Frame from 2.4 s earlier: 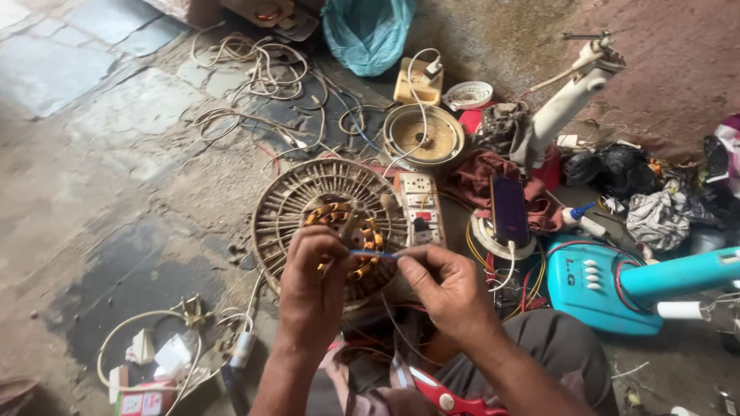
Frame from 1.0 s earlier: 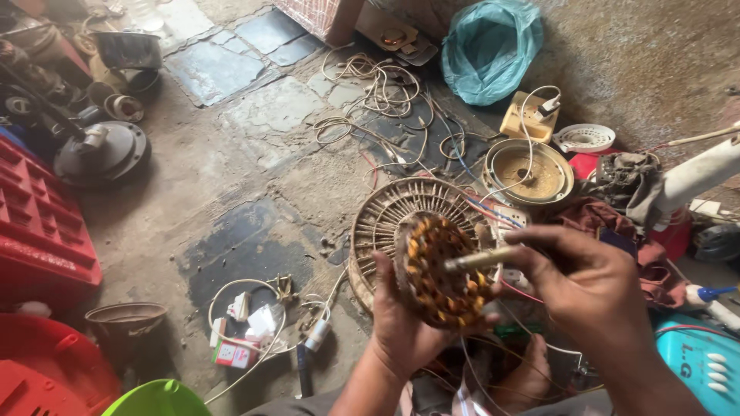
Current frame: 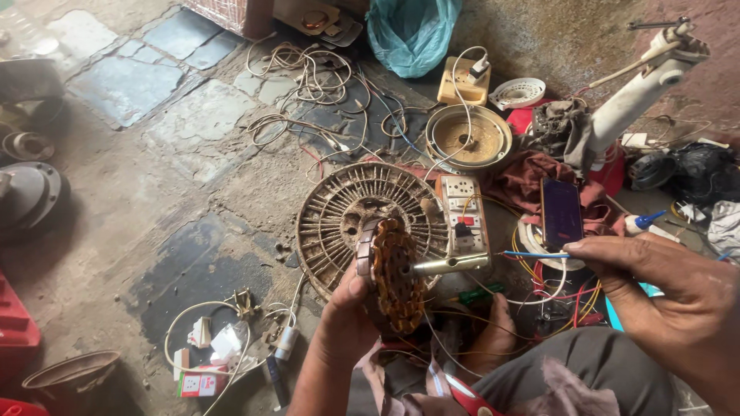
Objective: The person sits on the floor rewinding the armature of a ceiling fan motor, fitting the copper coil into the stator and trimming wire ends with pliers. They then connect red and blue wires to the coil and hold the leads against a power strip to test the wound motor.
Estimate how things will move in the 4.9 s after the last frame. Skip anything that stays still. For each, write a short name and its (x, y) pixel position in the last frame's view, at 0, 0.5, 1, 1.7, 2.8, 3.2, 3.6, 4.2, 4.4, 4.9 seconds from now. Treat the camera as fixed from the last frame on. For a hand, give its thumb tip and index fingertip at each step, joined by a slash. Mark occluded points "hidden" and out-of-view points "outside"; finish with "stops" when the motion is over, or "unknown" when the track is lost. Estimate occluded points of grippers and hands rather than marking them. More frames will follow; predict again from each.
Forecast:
copper-wound fan stator with shaft: (393, 274) (399, 279) (396, 283) (397, 269) (379, 252) (376, 247) (372, 240) (379, 249) (377, 248) (369, 252)
red, blue and white lead wires: (549, 255) (521, 272) (512, 291) (442, 247) (429, 240) (428, 240) (430, 241) (427, 242) (439, 223) (410, 219)
left hand: (357, 283)/(396, 237) (371, 288)/(393, 237) (375, 297)/(386, 235) (388, 283)/(373, 221) (388, 280)/(356, 215) (379, 263)/(354, 214) (378, 252)/(356, 216) (372, 247)/(365, 210) (364, 247)/(359, 204) (389, 236)/(361, 193)
right hand: (589, 261)/(579, 241) (580, 294)/(545, 263) (540, 307)/(529, 285) (466, 268)/(458, 256) (449, 258)/(442, 249) (451, 260)/(444, 250) (453, 261)/(445, 248) (448, 262)/(443, 252) (462, 248)/(453, 235) (440, 235)/(427, 215)

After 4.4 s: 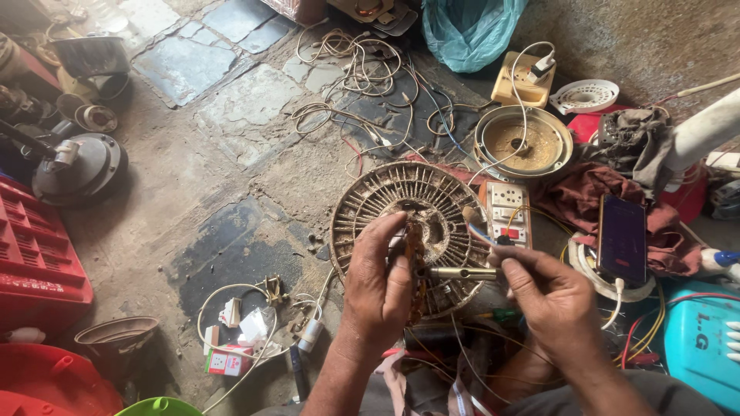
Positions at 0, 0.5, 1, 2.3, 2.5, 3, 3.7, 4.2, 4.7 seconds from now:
red, blue and white lead wires: (482, 238) (451, 234) (445, 246) (541, 276) (539, 277) (527, 281) (510, 280) (512, 281) (472, 254)
left hand: (400, 260)/(399, 213) (427, 251)/(402, 201) (430, 256)/(427, 234) (395, 253)/(407, 219) (393, 254)/(407, 220) (393, 254)/(409, 220) (394, 254)/(408, 221) (396, 251)/(409, 223) (434, 265)/(430, 239)
right hand: (505, 268)/(497, 253) (484, 255)/(472, 232) (483, 257)/(466, 246) (577, 287)/(584, 272) (571, 291)/(577, 276) (554, 291)/(555, 278) (530, 288)/(531, 273) (533, 287)/(538, 276) (500, 259)/(507, 246)

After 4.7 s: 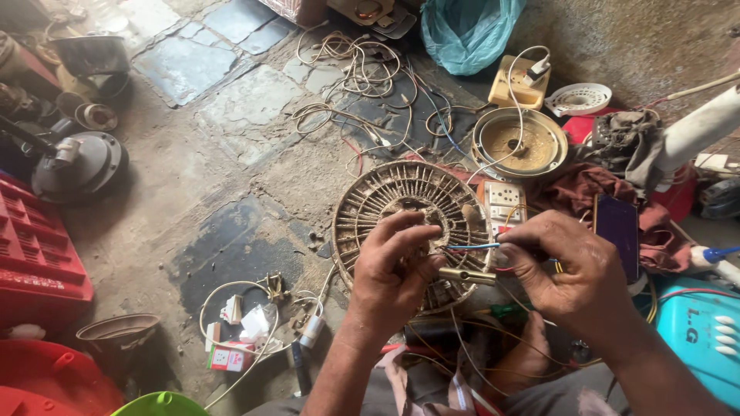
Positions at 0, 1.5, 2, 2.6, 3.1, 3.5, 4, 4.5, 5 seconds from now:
red, blue and white lead wires: (476, 246) (469, 250) (471, 253) (532, 277) (522, 280) (512, 278) (510, 280) (508, 281) (518, 286)
left hand: (439, 257)/(436, 232) (440, 257)/(429, 239) (438, 260)/(434, 251) (412, 248)/(425, 227) (410, 249)/(425, 228) (410, 251)/(426, 229) (405, 255)/(424, 228) (406, 259)/(426, 229) (405, 262)/(425, 230)
right hand: (504, 250)/(510, 238) (494, 263)/(491, 256) (498, 259)/(491, 258) (558, 291)/(562, 280) (546, 293)/(549, 280) (527, 286)/(532, 276) (522, 288)/(519, 278) (521, 298)/(522, 281) (511, 288)/(512, 267)

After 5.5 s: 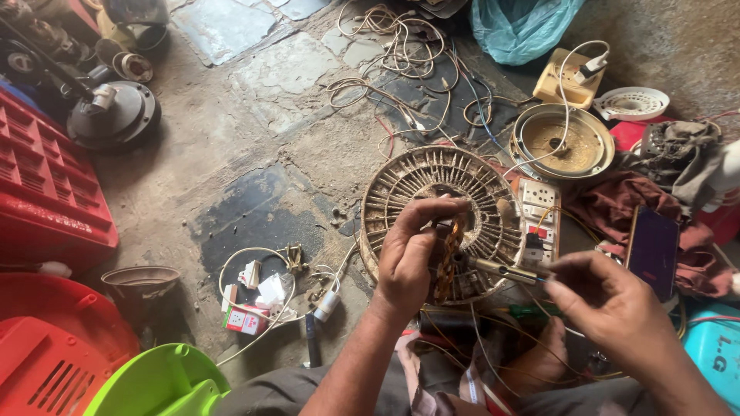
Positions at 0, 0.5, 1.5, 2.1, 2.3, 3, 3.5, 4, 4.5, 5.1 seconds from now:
red, blue and white lead wires: (542, 278) (534, 276) (534, 275) (533, 278) (532, 277) (528, 278) (528, 277) (529, 278) (526, 276) (525, 274)
right hand: (553, 290)/(551, 272) (548, 291)/(545, 275) (546, 292)/(544, 280) (545, 294)/(543, 284) (548, 293)/(545, 283) (540, 294)/(540, 284) (538, 292)/(537, 285) (545, 291)/(541, 278) (538, 290)/(540, 281) (538, 290)/(542, 281)

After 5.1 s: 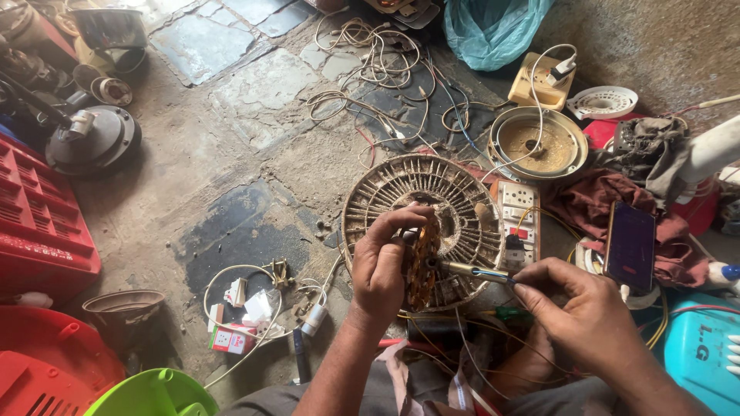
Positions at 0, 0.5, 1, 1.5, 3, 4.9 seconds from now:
copper-wound fan stator with shaft: (422, 262) (422, 263) (422, 264) (421, 262) (421, 267) (455, 269)
red, blue and white lead wires: (506, 276) (500, 275) (491, 275) (499, 278) (505, 292) (578, 326)
left hand: (394, 249)/(422, 223) (393, 247)/(420, 222) (399, 245)/(426, 222) (410, 233)/(421, 204) (420, 258)/(422, 223) (460, 254)/(447, 224)
right hand: (520, 291)/(523, 282) (516, 290)/(514, 278) (500, 286)/(494, 270) (512, 286)/(512, 267) outside (737, 340)/(709, 292)

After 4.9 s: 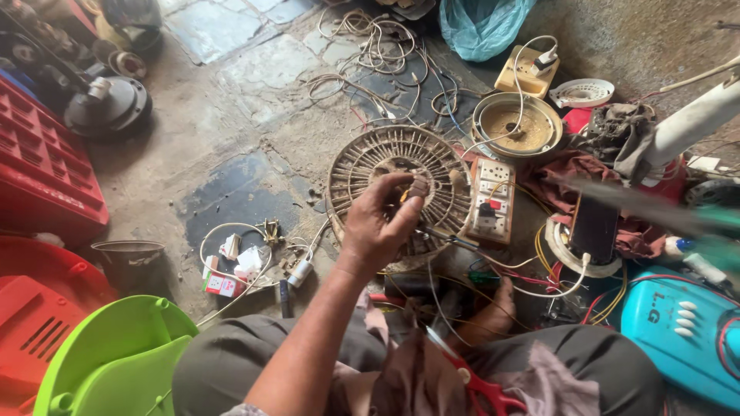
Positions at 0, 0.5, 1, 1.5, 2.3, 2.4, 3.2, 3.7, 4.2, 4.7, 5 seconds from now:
copper-wound fan stator with shaft: (413, 216) (405, 211) (403, 209) (398, 207) (405, 210) (403, 208) (391, 213) (384, 212) (384, 211) (408, 205) (412, 208)
red, blue and white lead wires: (515, 266) (490, 249) (498, 251) (483, 246) (485, 268) (485, 266) (502, 218) (485, 206) (474, 199) (476, 153) (472, 161)
green-handled needle-nose pliers: (659, 210) (506, 203) (494, 210) (470, 211) (480, 236) (482, 236) (459, 259) (507, 352) (427, 280) stops
left hand: (416, 201)/(409, 178) (407, 190)/(403, 176) (400, 190)/(399, 174) (401, 189)/(398, 174) (411, 197)/(404, 177) (407, 194)/(403, 176) (383, 183)/(385, 174) (358, 183)/(365, 174) (350, 185)/(349, 169) (386, 200)/(381, 179) (407, 218)/(407, 201)
right hand: (647, 277)/(626, 235) (586, 242)/(555, 210) (566, 239)/(545, 216) (533, 240)/(525, 220) (542, 272)/(540, 256) (543, 272)/(538, 254) (490, 293)/(486, 279) (523, 354)/(520, 317) (426, 217)/(431, 206) (423, 182)/(431, 184) (422, 190)/(429, 188)

